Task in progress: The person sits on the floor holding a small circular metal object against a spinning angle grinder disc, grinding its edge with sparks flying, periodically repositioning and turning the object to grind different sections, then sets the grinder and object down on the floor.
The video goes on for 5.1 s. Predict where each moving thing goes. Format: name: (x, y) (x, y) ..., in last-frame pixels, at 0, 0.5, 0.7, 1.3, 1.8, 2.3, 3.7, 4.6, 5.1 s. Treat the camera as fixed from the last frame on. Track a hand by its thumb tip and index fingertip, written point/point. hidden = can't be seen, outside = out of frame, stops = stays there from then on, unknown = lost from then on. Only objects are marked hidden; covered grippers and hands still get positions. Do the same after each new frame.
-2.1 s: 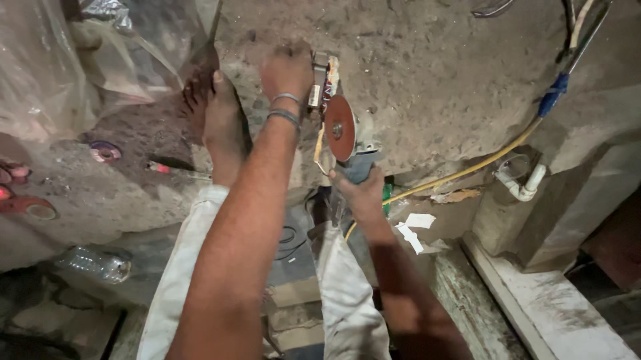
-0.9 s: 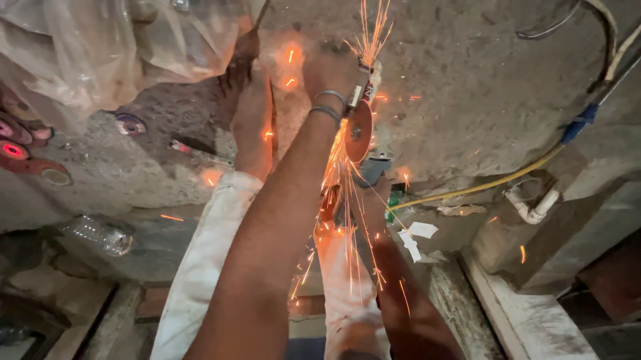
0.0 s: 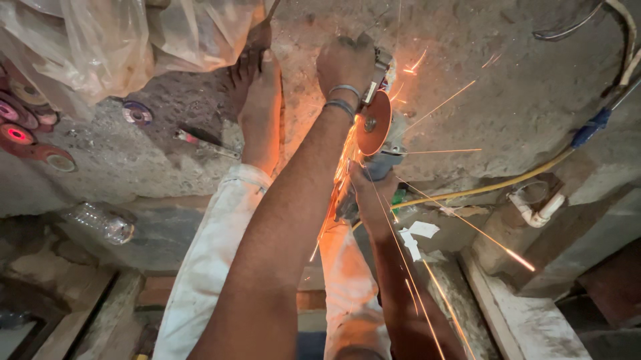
angle grinder with red disc: (380, 149) (382, 144) (382, 136) (419, 159) (384, 199) (404, 156) (408, 123) (403, 121) (405, 115)
motor stator with white label: (377, 75) (379, 72) (377, 74) (375, 83) (363, 78) (373, 63) (382, 67) (376, 70) (376, 68)
left hand: (365, 36)/(356, 51) (371, 37)/(359, 45) (364, 37)/(354, 47) (371, 50)/(361, 58) (353, 27)/(347, 50) (361, 19)/(352, 36) (365, 27)/(362, 44) (362, 29)/(357, 42) (362, 29)/(356, 43)
right hand: (352, 165)/(361, 162) (355, 159)/(365, 161) (360, 158)/(368, 156) (395, 172)/(406, 162) (368, 213)/(376, 206) (379, 174)/(391, 162) (384, 145)/(397, 136) (378, 142)/(391, 141) (381, 136)/(391, 136)

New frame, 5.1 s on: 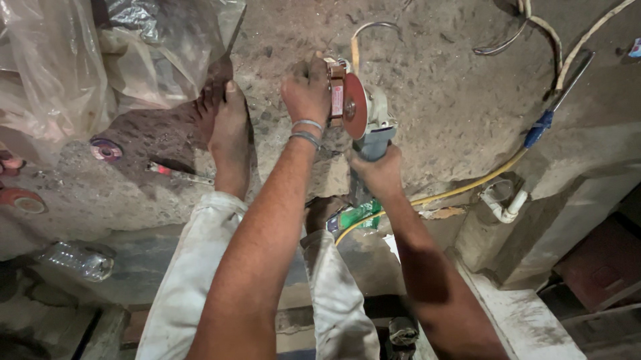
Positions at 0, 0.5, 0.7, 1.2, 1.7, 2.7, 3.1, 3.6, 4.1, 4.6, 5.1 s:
angle grinder with red disc: (370, 130) (370, 127) (372, 126) (373, 129) (383, 167) (365, 134) (366, 134) (370, 131) stops
motor stator with white label: (337, 90) (336, 93) (336, 93) (337, 89) (332, 79) (337, 74) (338, 74) (340, 73) (341, 74) (345, 73) (346, 73)
left hand: (319, 56)/(316, 68) (319, 57)/(317, 68) (319, 55)/(318, 68) (319, 51)/(318, 66) (315, 55)/(315, 62) (320, 44)/(316, 60) (322, 43)/(318, 63) (323, 43)/(320, 60) (323, 44)/(322, 64) (325, 45)/(327, 62) (328, 44)/(329, 62)
right hand: (349, 152)/(359, 150) (350, 151)/(361, 145) (355, 153)/(362, 149) (354, 155)/(360, 150) (362, 186)/(370, 177) (345, 159)/(353, 156) (342, 156)/(352, 159) (346, 153)/(359, 152) (354, 157)/(363, 152) (353, 158)/(363, 154) (344, 151)/(352, 160)

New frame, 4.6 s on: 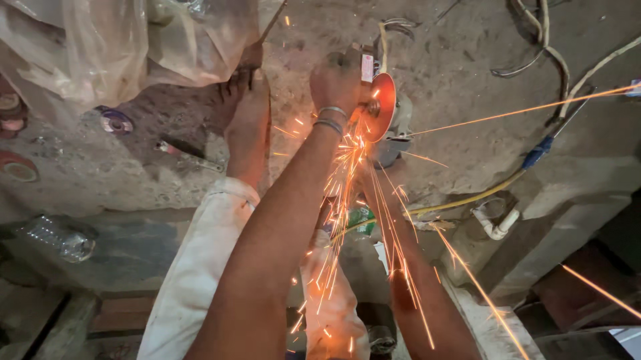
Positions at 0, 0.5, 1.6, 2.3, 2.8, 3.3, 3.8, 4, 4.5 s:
angle grinder with red disc: (387, 133) (388, 133) (392, 126) (391, 138) (389, 135) (392, 129) (395, 119) (393, 115) (390, 112)
motor stator with white label: (367, 76) (368, 76) (368, 76) (368, 66) (375, 62) (380, 62) (378, 62) (375, 62) (372, 62)
left hand: (352, 46)/(349, 64) (355, 46)/(351, 64) (354, 47)/(349, 62) (362, 43)/(354, 36) (362, 21)/(351, 38) (366, 22)/(361, 42) (364, 24)/(358, 39) stops
right hand: (363, 161)/(373, 158) (358, 152)/(363, 161) (364, 153)/(369, 152) (368, 162)/(380, 153) (364, 160)/(373, 154) (364, 150)/(373, 149) (362, 142)/(370, 140) (362, 139)/(373, 137) (364, 138)/(374, 134)

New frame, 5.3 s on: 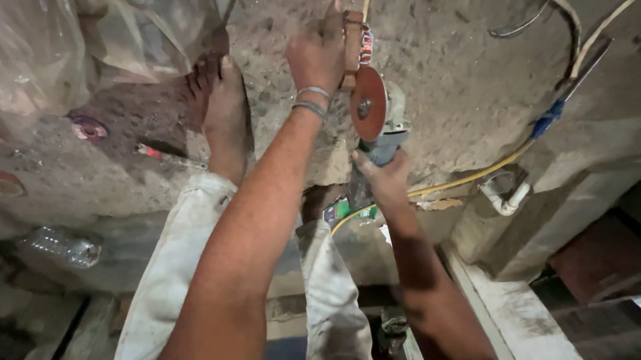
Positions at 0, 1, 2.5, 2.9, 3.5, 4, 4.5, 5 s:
angle grinder with red disc: (379, 130) (414, 148) (364, 208) (362, 208) (355, 203) (352, 213) (349, 197) (359, 196)
motor stator with white label: (354, 49) (299, 38) hidden hidden hidden hidden hidden hidden
silver winding ring with lead wires: hidden (389, 45) (385, 49) outside hidden hidden hidden hidden
rust-brown motor stator: hidden hidden hidden hidden hidden (315, 111) (314, 122) (327, 125)
left hand: (333, 13)/(332, 28) (260, 4)/(256, 1) (360, 57)/(380, 15) outside unknown
right hand: (356, 155)/(366, 146) (394, 160)/(394, 155) (357, 213)/(360, 205) (352, 214)/(359, 204) (338, 214)/(350, 204) (335, 226)/(344, 214) (332, 214)/(341, 201) (339, 211)/(343, 202)

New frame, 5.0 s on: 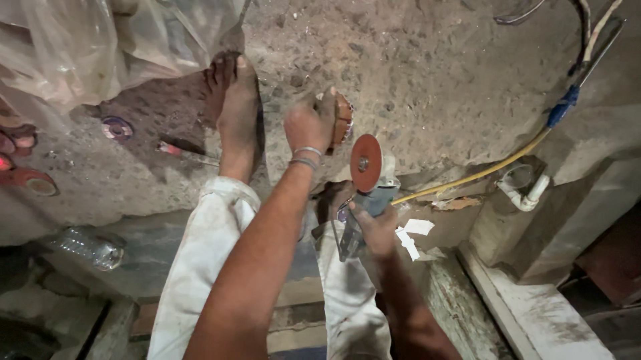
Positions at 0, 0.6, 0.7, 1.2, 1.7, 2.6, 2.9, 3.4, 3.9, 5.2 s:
angle grinder with red disc: (372, 190) (353, 185) (353, 186) (353, 187) (358, 176) (360, 172) (360, 172) (362, 172) (362, 170) (365, 154)
left hand: (333, 91)/(319, 107) (322, 91)/(318, 106) stops
right hand: (352, 206)/(356, 197) (336, 203)/(345, 194) (336, 202)/(343, 194) (336, 201)/(343, 201) (337, 193)/(342, 192) (339, 189)/(345, 186) (338, 189)/(343, 186) (338, 190)/(343, 186) (338, 188)/(344, 185) (343, 176)/(348, 181)

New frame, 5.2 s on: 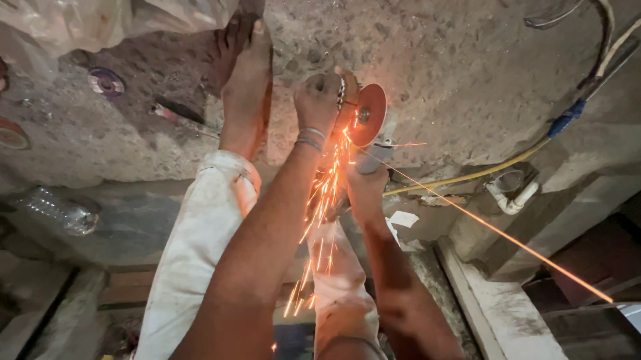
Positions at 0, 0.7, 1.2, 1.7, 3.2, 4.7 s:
angle grinder with red disc: (372, 143) (381, 146) (358, 171) (363, 155) (384, 173) (372, 154)
rust-brown motor stator: (348, 98) (344, 101) (344, 101) (348, 97) (350, 87) (358, 87)
left hand: (336, 70)/(332, 87) (336, 69)/(332, 88) (334, 69)/(329, 89) (338, 70)/(335, 92) (345, 62)/(337, 69) (348, 57)/(343, 70)
right hand: (346, 163)/(351, 169) (356, 161)/(361, 155) (339, 187)/(347, 181) (340, 173)/(347, 169) (361, 187)/(368, 180) (345, 169)/(352, 171)

